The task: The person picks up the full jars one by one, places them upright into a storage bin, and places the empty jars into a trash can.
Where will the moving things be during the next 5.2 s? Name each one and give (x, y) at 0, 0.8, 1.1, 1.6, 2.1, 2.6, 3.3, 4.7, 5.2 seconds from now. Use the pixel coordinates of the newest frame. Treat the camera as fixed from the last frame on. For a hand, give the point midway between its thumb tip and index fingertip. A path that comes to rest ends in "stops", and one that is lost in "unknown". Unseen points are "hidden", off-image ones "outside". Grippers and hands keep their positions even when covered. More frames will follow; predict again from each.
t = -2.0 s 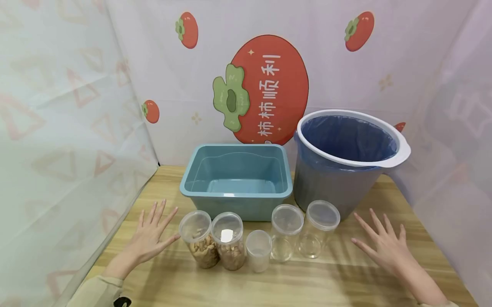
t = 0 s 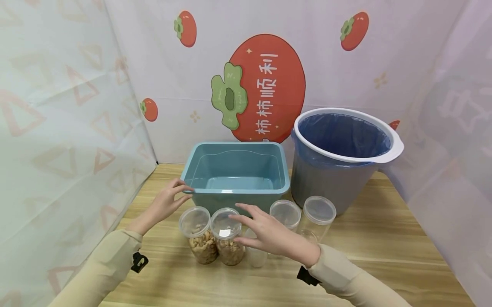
clear lidded jar of brown nuts: (228, 238) (229, 237) (229, 237) (232, 224) (236, 196) (240, 171) (250, 153) (262, 173) (262, 174)
right hand: (232, 230) (220, 231) (220, 229) (226, 208) (233, 173) (236, 142) (245, 127) (258, 162) (259, 166)

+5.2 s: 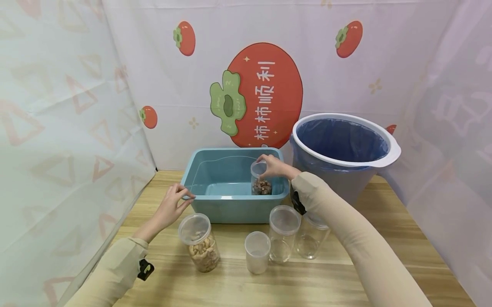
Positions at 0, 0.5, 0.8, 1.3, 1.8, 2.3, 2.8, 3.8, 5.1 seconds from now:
clear lidded jar of tan nuts: (200, 244) (200, 244) (200, 244) (200, 244) (200, 244) (200, 244) (200, 244) (200, 245) (209, 227)
right hand: (258, 171) (258, 169) (257, 166) (245, 173) (223, 195) (204, 215) (191, 227) (185, 237) (199, 213)

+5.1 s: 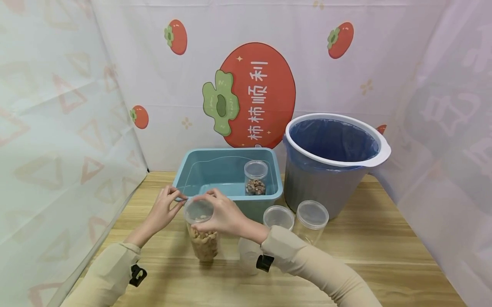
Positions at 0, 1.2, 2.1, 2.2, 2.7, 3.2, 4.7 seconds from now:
clear lidded jar of tan nuts: (202, 229) (215, 182) (220, 160) (220, 162) (225, 171) (227, 174) (224, 184)
right hand: (192, 215) (208, 155) (213, 135) (213, 137) (217, 150) (218, 160) (216, 179)

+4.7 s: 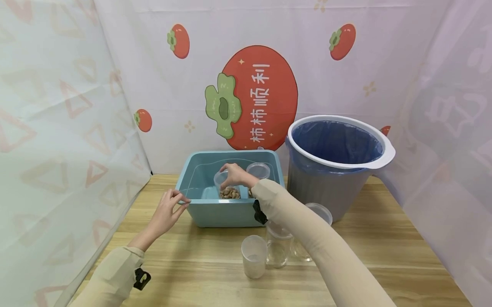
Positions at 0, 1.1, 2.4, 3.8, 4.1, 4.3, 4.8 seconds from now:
small frosted empty jar: (254, 257) (254, 257) (254, 257) (252, 254) (247, 242) (244, 236) (238, 211)
left hand: (187, 205) (198, 211) (249, 245) (256, 251) (250, 240) (246, 233) (239, 208)
right hand: (218, 181) (237, 167) (342, 166) stops

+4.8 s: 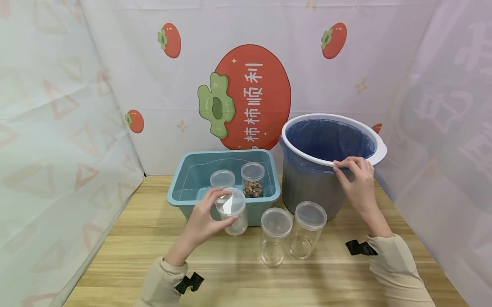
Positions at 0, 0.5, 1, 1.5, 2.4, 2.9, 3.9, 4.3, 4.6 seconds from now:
small frosted empty jar: (233, 211) (234, 187) (245, 165) (255, 144) (284, 119) (299, 128) hidden hidden hidden
left hand: (234, 208) (234, 180) (245, 154) (255, 130) (281, 108) (297, 119) (292, 154) (289, 178) (287, 191)

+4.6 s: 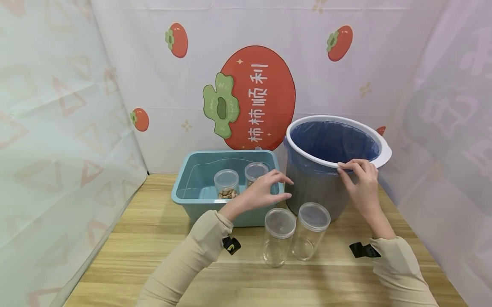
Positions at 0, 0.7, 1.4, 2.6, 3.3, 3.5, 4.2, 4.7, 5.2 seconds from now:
tall clear empty jar: (278, 238) (278, 238) (278, 238) (277, 236) (270, 222) (266, 215) (265, 194) (264, 166) (268, 141)
left hand: (292, 191) (289, 216) (289, 227) (287, 228) (275, 211) (271, 205) (263, 179) (258, 147) (258, 120)

